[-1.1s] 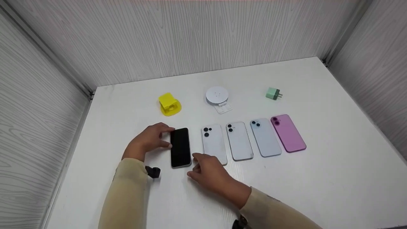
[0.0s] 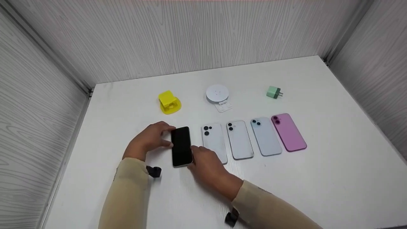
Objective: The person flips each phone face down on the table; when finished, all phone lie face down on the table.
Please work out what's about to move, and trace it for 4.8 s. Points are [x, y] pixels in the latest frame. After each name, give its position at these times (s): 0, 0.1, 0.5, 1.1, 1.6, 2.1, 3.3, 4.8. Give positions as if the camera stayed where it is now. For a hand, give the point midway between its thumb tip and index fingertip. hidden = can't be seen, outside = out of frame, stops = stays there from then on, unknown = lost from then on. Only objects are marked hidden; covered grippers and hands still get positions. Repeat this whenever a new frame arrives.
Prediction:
mint green phone: [182, 147] [182, 146] [182, 145] [180, 144] [181, 143] [182, 144] [180, 157] [183, 149]
left hand: [171, 133] [171, 133] [172, 133] [175, 133] [178, 129] [179, 124] [177, 134] [173, 132]
right hand: [187, 153] [187, 153] [186, 150] [179, 150] [178, 152] [178, 153] [183, 157] [185, 154]

